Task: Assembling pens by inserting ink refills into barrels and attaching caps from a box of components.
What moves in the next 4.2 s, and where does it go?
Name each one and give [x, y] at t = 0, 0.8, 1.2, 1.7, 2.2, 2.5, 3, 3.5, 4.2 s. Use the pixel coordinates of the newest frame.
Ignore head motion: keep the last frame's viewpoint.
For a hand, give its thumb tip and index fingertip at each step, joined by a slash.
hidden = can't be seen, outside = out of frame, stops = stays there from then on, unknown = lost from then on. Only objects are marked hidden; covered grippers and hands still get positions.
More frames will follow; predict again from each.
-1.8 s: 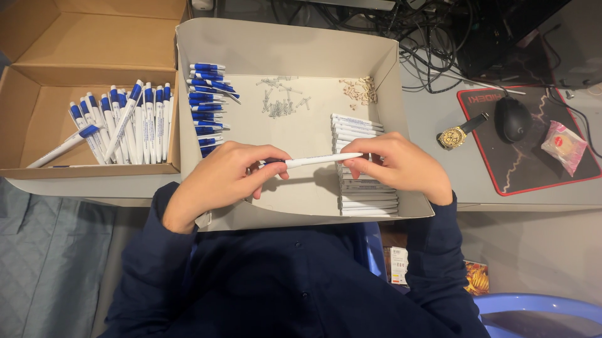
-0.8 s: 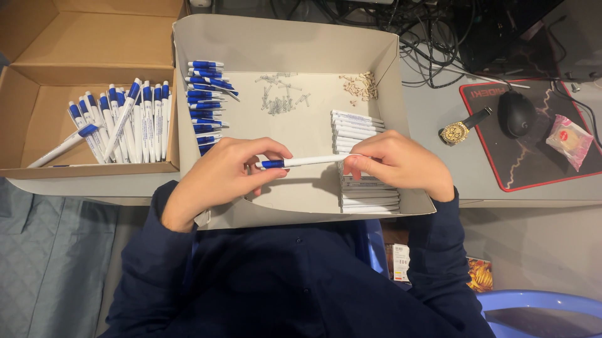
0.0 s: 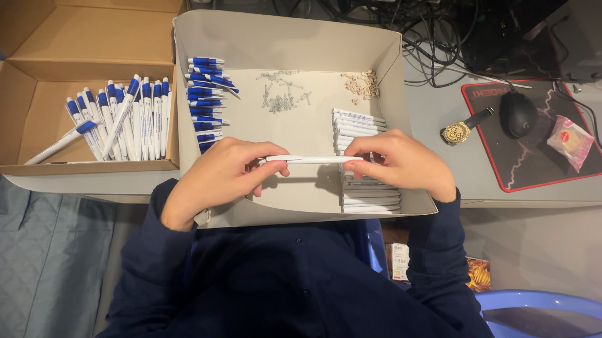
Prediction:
right hand: [350, 164]/[349, 168] [348, 157]/[358, 180] [349, 163]/[348, 169] [347, 161]/[351, 175] [347, 156]/[359, 183] [347, 164]/[341, 166] [347, 161]/[355, 178] [346, 158]/[354, 180] [345, 165]/[360, 181]

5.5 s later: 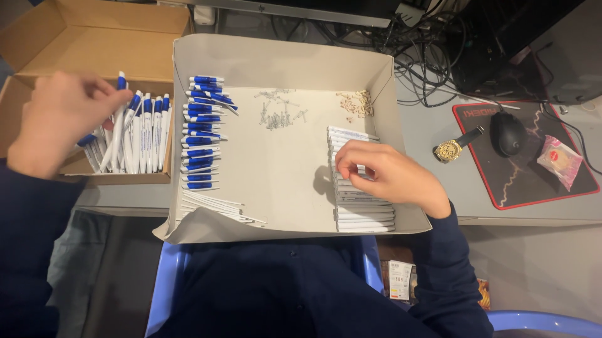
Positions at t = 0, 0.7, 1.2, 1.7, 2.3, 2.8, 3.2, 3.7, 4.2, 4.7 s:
thin white ink refill: hidden hidden hidden hidden [305, 161] [320, 168] [321, 176] [327, 192] [319, 192] [327, 193]
left hand: [132, 90]/[115, 104] [174, 103]/[153, 97] [250, 208]/[248, 201] [245, 219]/[244, 218] [302, 166]/[302, 163] [326, 171]/[324, 169] [329, 154]/[329, 152] [248, 88]/[255, 91] [242, 87]/[253, 92] [243, 88]/[255, 85]
right hand: [352, 174]/[351, 182] [352, 175]/[351, 185] [350, 179]/[348, 184] [346, 177]/[343, 183] [344, 179]/[341, 182] [344, 173]/[339, 181] [342, 172]/[339, 184] [343, 184]/[333, 185] stops

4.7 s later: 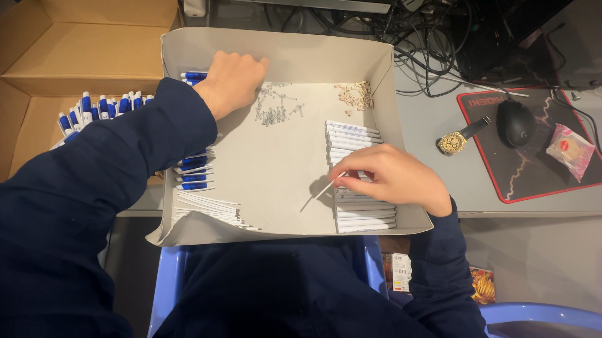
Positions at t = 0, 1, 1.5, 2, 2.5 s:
thin white ink refill: [324, 191] [364, 161] [364, 159] [365, 160] [357, 139]
small metal spring: hidden [354, 108] [356, 130] [355, 137] [352, 142]
left hand: [237, 82]/[249, 78] [350, 106]/[351, 110] [355, 127]/[354, 133] [355, 132]/[355, 141] [346, 143]/[345, 149]
right hand: [340, 179]/[332, 182] [360, 148]/[359, 151] [358, 148]/[353, 150] [359, 149]/[354, 150] [363, 137]/[361, 143]

